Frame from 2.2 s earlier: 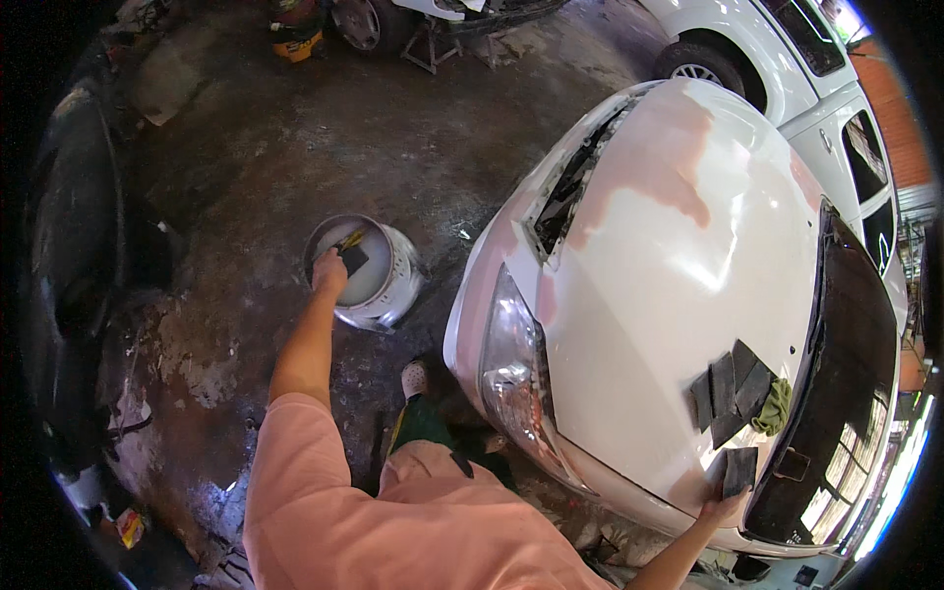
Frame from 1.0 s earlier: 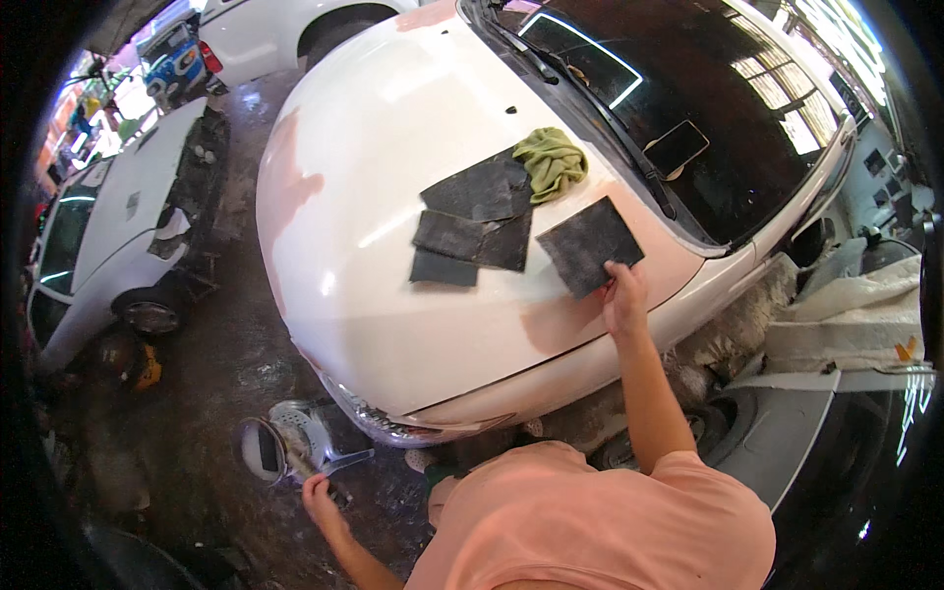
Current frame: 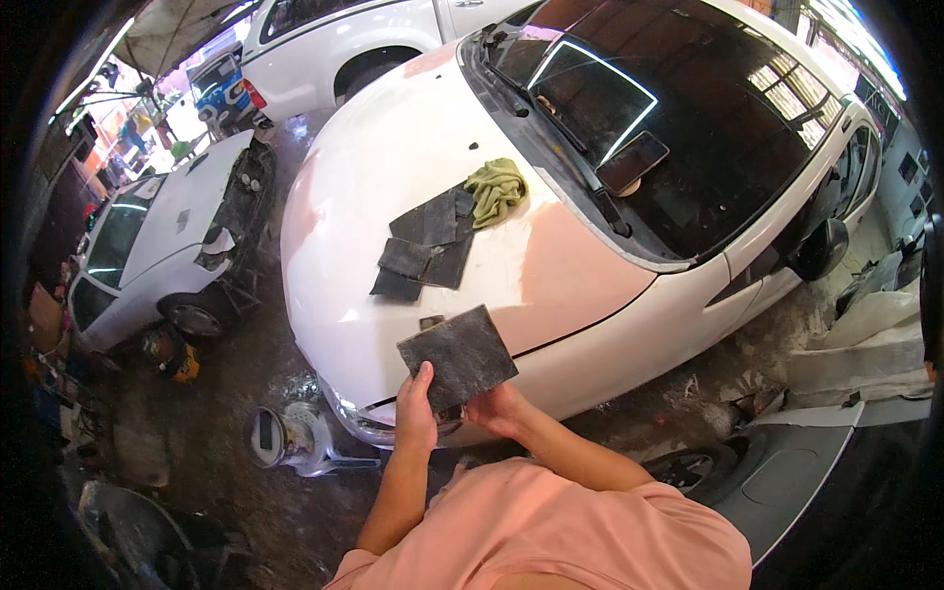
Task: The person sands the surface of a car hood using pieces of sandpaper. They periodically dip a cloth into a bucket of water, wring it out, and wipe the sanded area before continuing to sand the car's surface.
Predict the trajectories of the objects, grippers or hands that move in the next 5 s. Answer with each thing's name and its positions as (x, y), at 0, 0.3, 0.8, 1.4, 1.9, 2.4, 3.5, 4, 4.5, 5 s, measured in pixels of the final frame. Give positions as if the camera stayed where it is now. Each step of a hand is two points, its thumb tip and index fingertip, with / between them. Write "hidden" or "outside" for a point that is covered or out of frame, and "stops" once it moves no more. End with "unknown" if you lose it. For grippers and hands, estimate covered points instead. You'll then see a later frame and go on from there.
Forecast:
dark sandpaper sheet: (459, 355) (413, 354) (408, 357) (440, 357) (466, 353) (447, 346) (549, 260) (537, 261) (535, 264) (555, 257)
dark sanding block: (441, 369) (470, 393) (477, 358) (456, 372) (460, 385) (445, 384) hidden hidden hidden hidden
green cloth: (496, 190) (496, 190) (496, 190) (496, 190) (496, 190) (496, 190) (496, 190) (504, 178) (509, 149) (338, 381)
left hand: (423, 362)/(435, 353) (387, 370)/(402, 362) (384, 370)/(395, 359) (414, 375)/(432, 364) (430, 381)/(448, 365) (426, 375)/(435, 361) (467, 286)/(453, 259) (522, 198)/(488, 165) (511, 148)/(498, 132) (328, 376)/(314, 364)
right hand: (475, 357)/(446, 362) (479, 362)/(457, 366) (492, 363)/(480, 343) (467, 390)/(467, 367) (476, 393)/(469, 369) (473, 359)/(480, 325) (569, 265)/(551, 246) (554, 274)/(544, 251) (556, 273)/(546, 251) (573, 267)/(555, 242)

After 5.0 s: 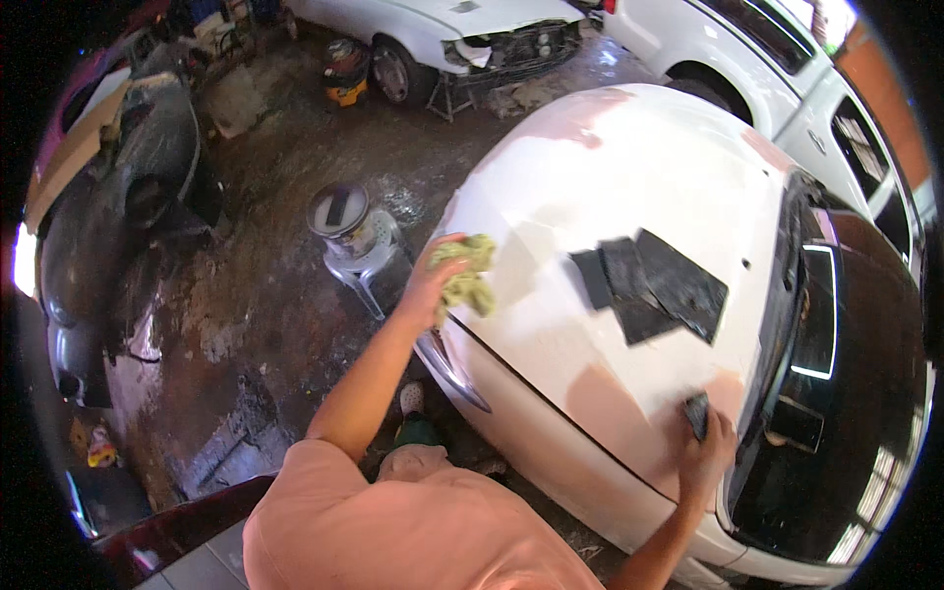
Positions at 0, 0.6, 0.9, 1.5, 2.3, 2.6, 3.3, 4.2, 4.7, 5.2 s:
dark sandpaper sheet: (696, 414) (727, 451) (721, 455) (696, 415) (684, 417) (679, 418) (693, 471) (728, 414) (646, 354) (678, 364)
dark sanding block: hidden hidden hidden hidden hidden hidden hidden (701, 460) (617, 410) (627, 383)
green cloth: (465, 273) (350, 231) (354, 230) (372, 225) (760, 447) (739, 422) (655, 366) (685, 425) (694, 438) (694, 438)
left hand: (463, 259)/(464, 235) (349, 236)/(345, 231) (355, 240)/(350, 234) (351, 198)/(377, 195) (759, 438)/(764, 407) (731, 415)/(735, 383) (648, 372)/(666, 334) (676, 415)/(704, 374) (649, 329)/(700, 309) (700, 371)/(727, 349)
right hand: (694, 435)/(710, 408) (723, 468)/(735, 441) (722, 472)/(731, 450) (688, 431)/(706, 409) (685, 427)/(696, 407) (689, 438)/(685, 416) (687, 477)/(693, 447) (746, 412)/(730, 398) (666, 352)/(640, 328) (654, 378)/(661, 365)

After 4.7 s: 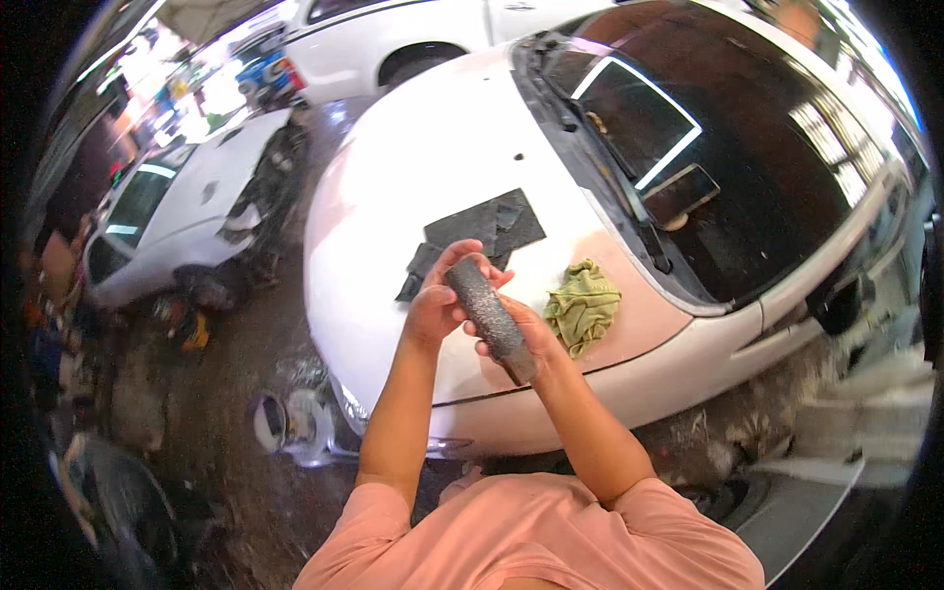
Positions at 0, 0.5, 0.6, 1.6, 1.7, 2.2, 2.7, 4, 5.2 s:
dark sandpaper sheet: (484, 305) (519, 282) (525, 286) (535, 303) (543, 300) (547, 297) (529, 296) (561, 324) (598, 313)
dark sanding block: (510, 357) (502, 333) (506, 341) (514, 321) (521, 316) (522, 311) (503, 314) (530, 372) (520, 309)
green cloth: (583, 305) (583, 305) (583, 305) (583, 305) (583, 305) (583, 305) (583, 305) (583, 305) (621, 251)
left hand: (456, 295)/(482, 239) (532, 270)/(542, 231) (539, 269)/(549, 232) (498, 276)/(519, 278) (495, 276)/(518, 280) (501, 279)/(518, 274) (492, 282)/(505, 276) (566, 289)/(575, 275) (596, 331)/(605, 318)
right hand: (499, 287)/(467, 294) (511, 311)/(518, 293) (518, 312)/(519, 298) (524, 353)/(521, 346) (528, 355)/(525, 346) (523, 352)/(521, 344) (524, 351)/(514, 340) (554, 329)/(557, 323) (611, 259)/(630, 246)

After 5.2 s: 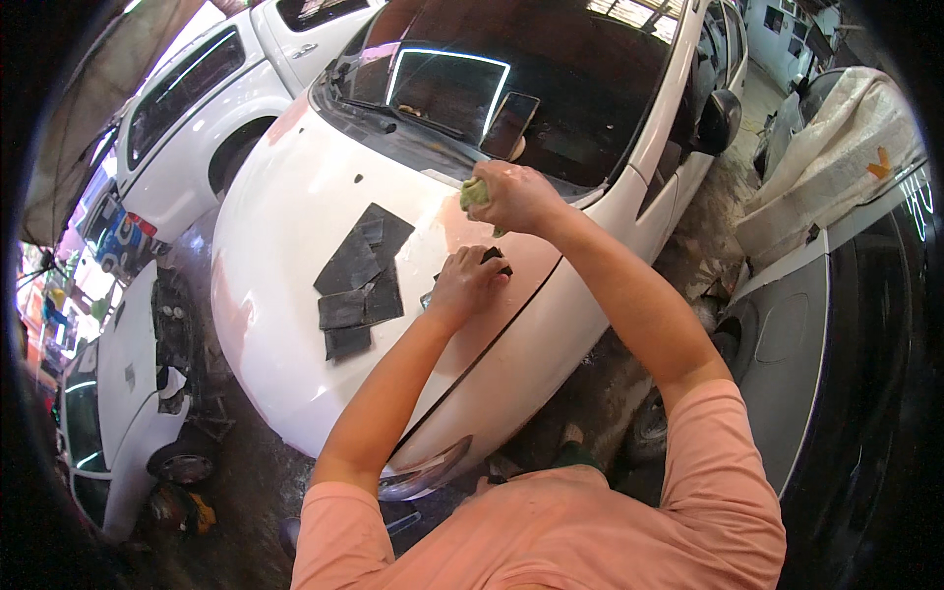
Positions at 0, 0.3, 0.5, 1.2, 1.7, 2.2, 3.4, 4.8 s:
dark sandpaper sheet: (494, 261) (496, 258) (497, 256) (497, 260) (502, 247) (547, 215) (548, 221) (509, 265)
dark sanding block: (428, 301) (455, 263) (432, 281) hidden hidden hidden hidden hidden
green cloth: (476, 196) (498, 204) (548, 198) (571, 168) (572, 167) (571, 168) (569, 167) (494, 180)
left hand: (502, 277)/(503, 262) (510, 264)/(512, 251) (508, 272)/(515, 256) (515, 274)/(519, 256) (516, 263)/(522, 246) (543, 243)/(549, 225) (548, 245)/(542, 199) (520, 269)/(508, 249)
right hand: (472, 208)/(483, 188) (493, 212)/(497, 190) (544, 193)/(551, 187) (568, 164)/(581, 158) (568, 164)/(581, 159) (562, 166)/(576, 158) (563, 166)/(577, 157) (493, 184)/(504, 175)

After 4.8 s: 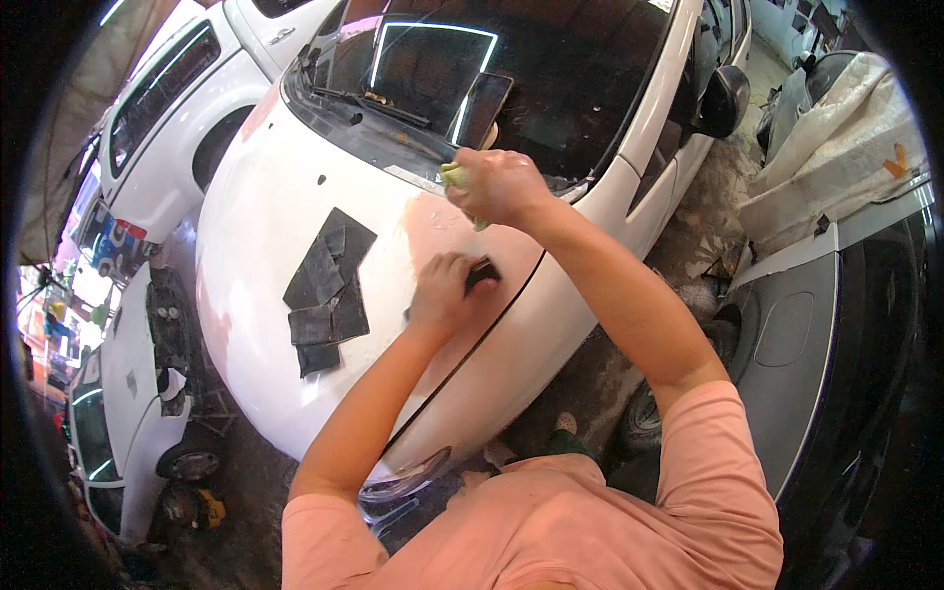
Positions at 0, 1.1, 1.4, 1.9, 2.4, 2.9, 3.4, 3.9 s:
dark sandpaper sheet: (481, 273) (532, 219) (487, 252) (519, 217) (500, 244) (474, 266) (480, 240) (534, 223)
green cloth: (457, 180) (561, 138) (557, 138) (560, 138) stops
left hand: (493, 277)/(479, 254) (531, 234)/(523, 211) (503, 259)/(493, 236) (519, 234)/(511, 210) (506, 252)/(496, 229) (493, 270)/(483, 247) (489, 248)/(486, 223) (528, 245)/(528, 217)
right hand: (454, 187)/(468, 174) (554, 139)/(573, 131) (550, 139)/(571, 130) (552, 140)/(571, 129) stops

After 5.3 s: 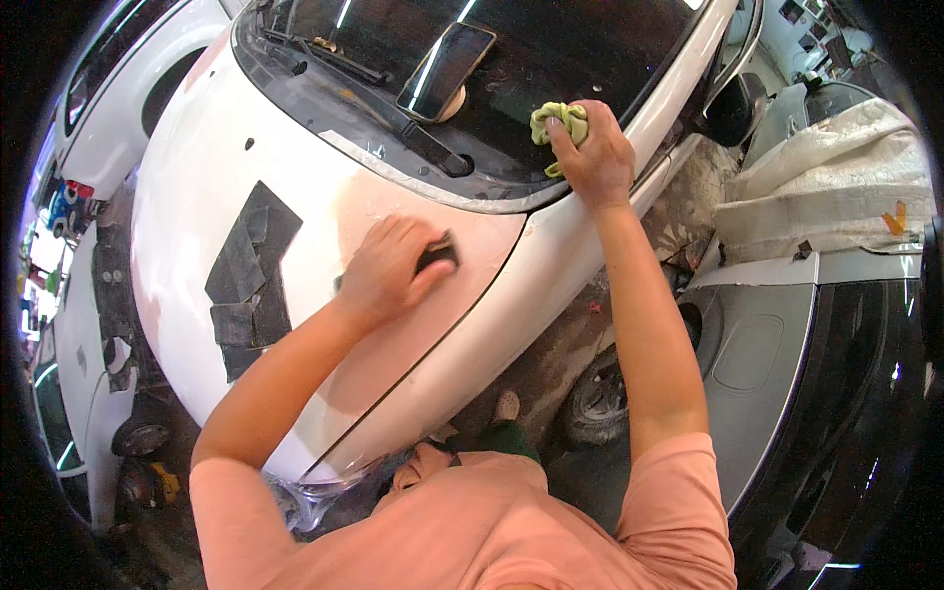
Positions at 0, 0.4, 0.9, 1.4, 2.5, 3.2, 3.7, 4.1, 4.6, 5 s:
dark sandpaper sheet: (437, 254) (442, 257) (486, 211) (470, 230) (502, 219) (420, 260) (453, 232) (459, 235) (494, 212) (462, 244)
left hand: (456, 263)/(446, 232) (460, 265)/(450, 233) (481, 235)/(470, 205) (468, 249)/(456, 221) (498, 236)/(492, 204) (438, 267)/(432, 238) (457, 249)/(456, 216) (467, 251)/(461, 220) (491, 238)/(483, 207) (475, 260)/(461, 224)

